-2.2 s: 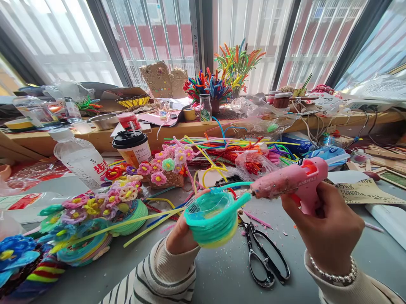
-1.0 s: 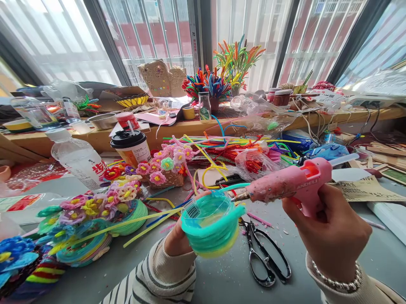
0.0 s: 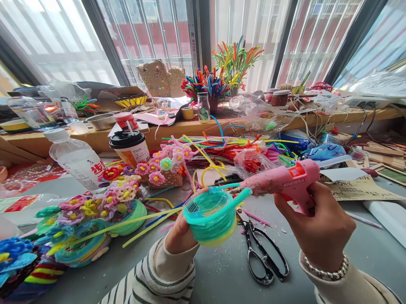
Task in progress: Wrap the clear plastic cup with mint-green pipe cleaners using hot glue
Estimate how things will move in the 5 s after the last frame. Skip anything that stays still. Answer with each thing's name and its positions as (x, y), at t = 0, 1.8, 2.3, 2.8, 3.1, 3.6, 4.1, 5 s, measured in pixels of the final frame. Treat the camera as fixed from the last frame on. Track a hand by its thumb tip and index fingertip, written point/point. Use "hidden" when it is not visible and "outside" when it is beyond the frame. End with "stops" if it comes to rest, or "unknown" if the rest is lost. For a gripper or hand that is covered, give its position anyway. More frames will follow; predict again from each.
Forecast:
plastic cup wrapped in mint-green and yellow pipe cleaners: (211, 216) hidden (203, 221) (212, 225) (213, 226) (213, 226) (215, 225) (217, 221)
pink hot glue gun: (285, 181) (273, 201) (273, 201) (273, 201) hidden hidden hidden hidden
right hand: (277, 192)/(295, 190) (245, 202)/(238, 203) (238, 206)/(231, 206) (234, 218)/(237, 221) (231, 218)/(234, 220) (228, 218)/(230, 216) (227, 223)/(225, 207) (225, 214)/(228, 215)

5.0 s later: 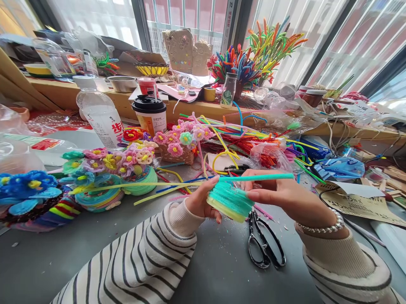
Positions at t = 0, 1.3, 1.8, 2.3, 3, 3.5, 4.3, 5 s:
left hand: (216, 179)/(237, 191) (213, 176)/(232, 187) (215, 178)/(224, 186) unknown
right hand: (245, 195)/(245, 197) (241, 190)/(238, 189) (239, 191)/(239, 193) (239, 190)/(240, 192) stops

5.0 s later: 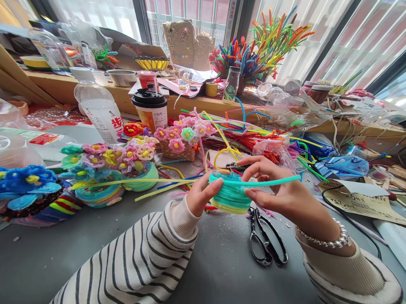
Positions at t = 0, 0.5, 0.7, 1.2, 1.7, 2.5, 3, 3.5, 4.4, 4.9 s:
plastic cup wrapped in mint-green and yellow pipe cleaners: (230, 193) (230, 192) (230, 192) (230, 193) (230, 193) (230, 191) hidden hidden (225, 183) (226, 185)
right hand: (244, 192)/(244, 187) (244, 192)/(244, 186) (245, 192)/(243, 186) (245, 192)/(244, 186) (244, 192)/(243, 186) (246, 189)/(246, 182) (262, 187)/(256, 183) (262, 174)/(258, 174) (261, 170)/(256, 172) (259, 177)/(260, 182)

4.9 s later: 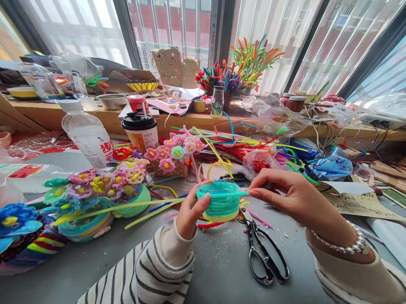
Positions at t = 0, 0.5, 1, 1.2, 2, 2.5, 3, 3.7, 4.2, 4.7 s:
plastic cup wrapped in mint-green and yellow pipe cleaners: (219, 201) (220, 201) (221, 200) (220, 198) (232, 219) (234, 210) (231, 209) (225, 200) (214, 189) (210, 188)
left hand: (208, 193)/(212, 183) (211, 194)/(213, 184) (213, 192)/(214, 185) (210, 190)/(214, 183) (214, 225)/(228, 185) (225, 228)/(226, 184) (215, 201)/(237, 196) (207, 203)/(225, 190) (200, 184)/(218, 179) (195, 178)/(216, 179)
right hand: (248, 192)/(250, 196) (252, 193)/(255, 197) (257, 185)/(255, 181) (259, 179)/(258, 163) (252, 190)/(246, 190) (245, 189)/(245, 193) (242, 188)/(242, 191) (264, 169)/(263, 167) (305, 198)/(303, 195) (336, 210)/(325, 207)

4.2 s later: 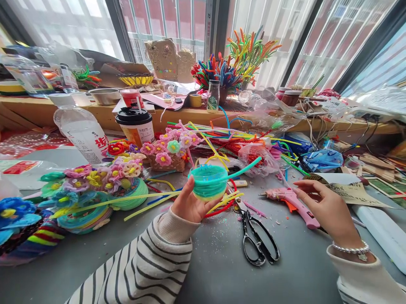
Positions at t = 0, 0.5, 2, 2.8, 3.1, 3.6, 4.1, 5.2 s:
plastic cup wrapped in mint-green and yellow pipe cleaners: (209, 182) (206, 181) (208, 181) (210, 183) (207, 181) (212, 187) (220, 203) (220, 203)
pink hot glue gun: (292, 200) (292, 200) hidden (245, 153) (262, 146) (267, 191) hidden hidden
left hand: (196, 176)/(214, 172) (191, 171)/(211, 173) (192, 172)/(212, 177) (193, 174)/(217, 181) (188, 172)/(218, 181) (192, 174)/(221, 187) (205, 179)/(233, 198) (208, 181)/(234, 196)
right hand: (296, 189)/(294, 186) (324, 199)/(315, 196) unknown

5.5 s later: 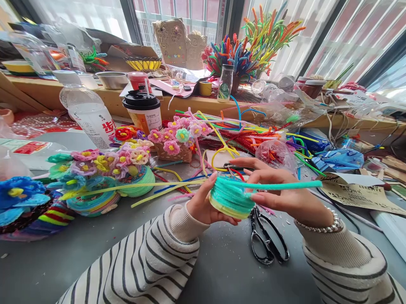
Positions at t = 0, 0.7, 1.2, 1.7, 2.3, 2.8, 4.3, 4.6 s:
right hand: (248, 199)/(249, 198) (246, 196)/(257, 203) (245, 195)/(249, 199) (245, 195)/(250, 198) (245, 193)/(247, 196) (247, 192)/(235, 186) (243, 194)/(247, 200) (242, 192)/(248, 199)

